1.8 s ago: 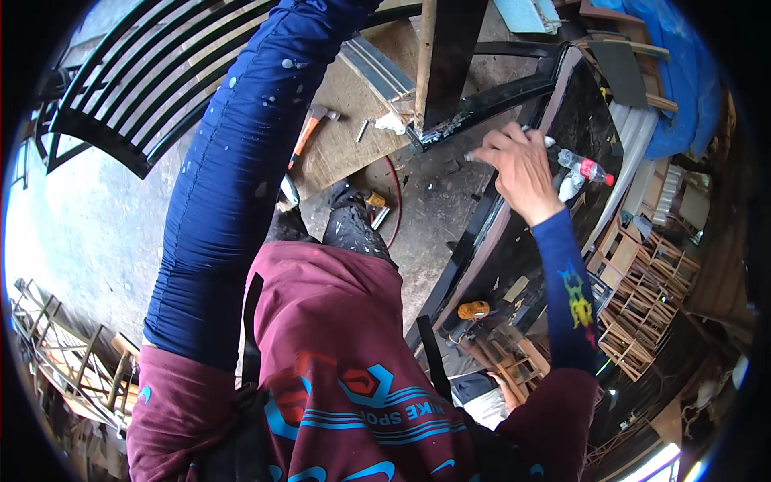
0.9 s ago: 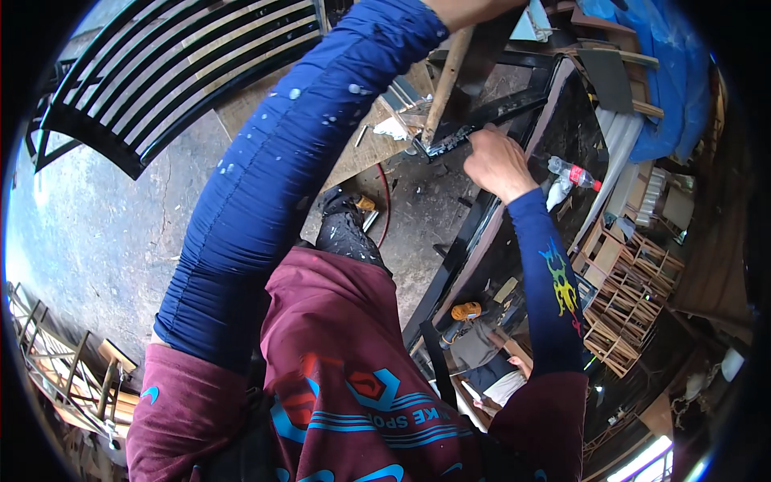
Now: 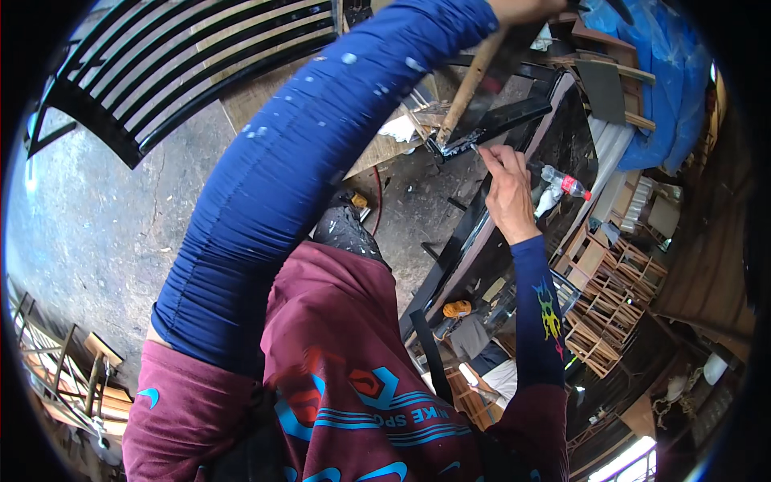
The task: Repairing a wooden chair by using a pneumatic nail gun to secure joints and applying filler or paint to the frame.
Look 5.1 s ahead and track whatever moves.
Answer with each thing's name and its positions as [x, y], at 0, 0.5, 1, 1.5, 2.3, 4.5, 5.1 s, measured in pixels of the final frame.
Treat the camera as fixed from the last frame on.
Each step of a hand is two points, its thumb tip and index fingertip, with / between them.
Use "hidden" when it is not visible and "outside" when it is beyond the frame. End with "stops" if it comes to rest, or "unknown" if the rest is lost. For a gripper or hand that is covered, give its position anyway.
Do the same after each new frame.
black wooden slat-back chair: [488, 82] [490, 72] [487, 69] [488, 86] [341, 43] hidden [475, 71]
flat rectangular metal scraper blade: [484, 154] [470, 171] [501, 125] [495, 160] [506, 166] [469, 114] [500, 114]
right hand: [497, 177]/[483, 150] [472, 189]/[462, 154] [484, 154]/[469, 132] [506, 171]/[503, 151] [501, 158]/[499, 154] [492, 122]/[472, 113] [486, 142]/[470, 129]

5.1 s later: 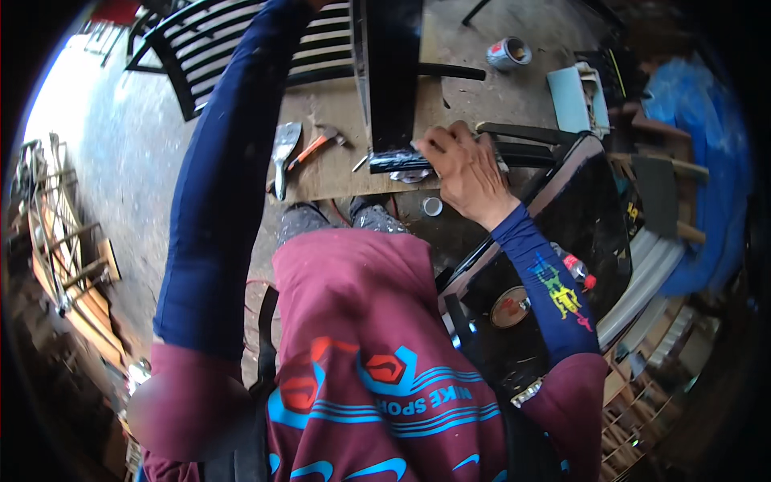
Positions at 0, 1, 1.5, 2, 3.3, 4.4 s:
black wooden slat-back chair: [393, 72] [407, 47] [417, 27] outside [403, 45] [374, 55]
flat rectangular metal scraper blade: [464, 142] [434, 143] [426, 78] [418, 67] [483, 137] [385, 211]
right hand: [445, 172]/[424, 153] [435, 180]/[415, 159] [458, 126]/[423, 120] [444, 116]/[420, 109] [507, 167]/[480, 137] [385, 197]/[395, 177]

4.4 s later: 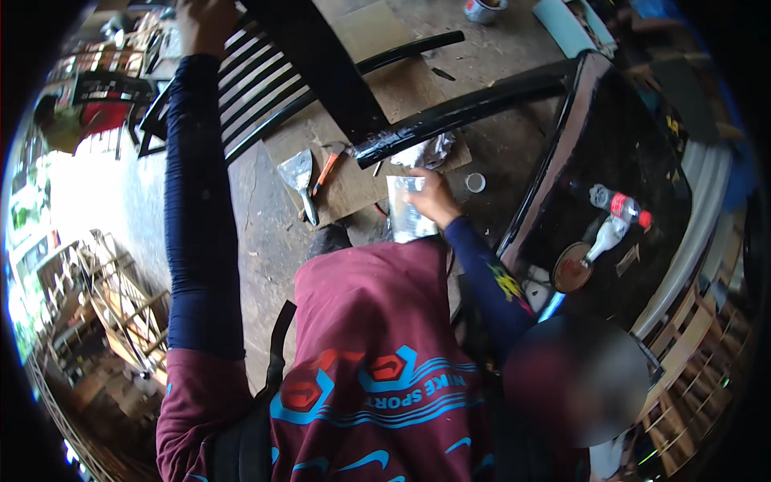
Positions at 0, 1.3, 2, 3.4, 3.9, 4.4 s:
black wooden slat-back chair: [325, 70] [318, 68] [310, 63] [316, 68] [322, 67] [326, 61]
flat rectangular metal scraper blade: [410, 207] [354, 139] stops
crumpled white rag: [424, 152] [420, 116] [413, 134] [431, 152] [432, 144] [411, 171]
right hand: [409, 193]/[413, 170] [449, 127]/[451, 114] [444, 139]/[445, 133] [441, 141]/[439, 139] [435, 127]/[439, 127] [446, 125]/[455, 130]

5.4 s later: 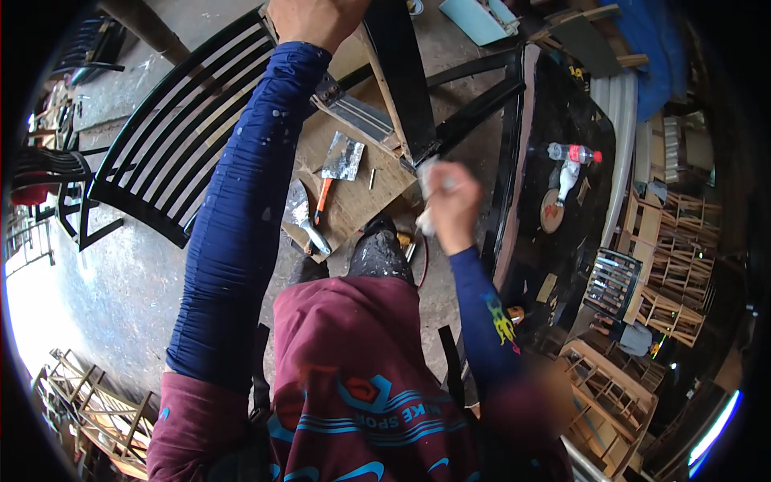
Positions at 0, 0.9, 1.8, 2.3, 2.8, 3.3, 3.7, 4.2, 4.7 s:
black wooden slat-back chair: [400, 78] [404, 74] [403, 65] [384, 53] [389, 56] [360, 49] [371, 56] [366, 44] [344, 36]
crumpled white rag: [428, 193] [438, 177] [423, 184] [377, 185] [470, 142] [436, 114] [457, 82] [440, 126] [403, 123]
right hand: [431, 172]/[432, 166] [444, 145]/[442, 146] [429, 138]/[432, 139] [397, 177]/[400, 172] [472, 158]/[462, 144] [451, 119]/[430, 115] [472, 88]/[451, 61] [446, 124]/[457, 94] [400, 158]/[408, 129]

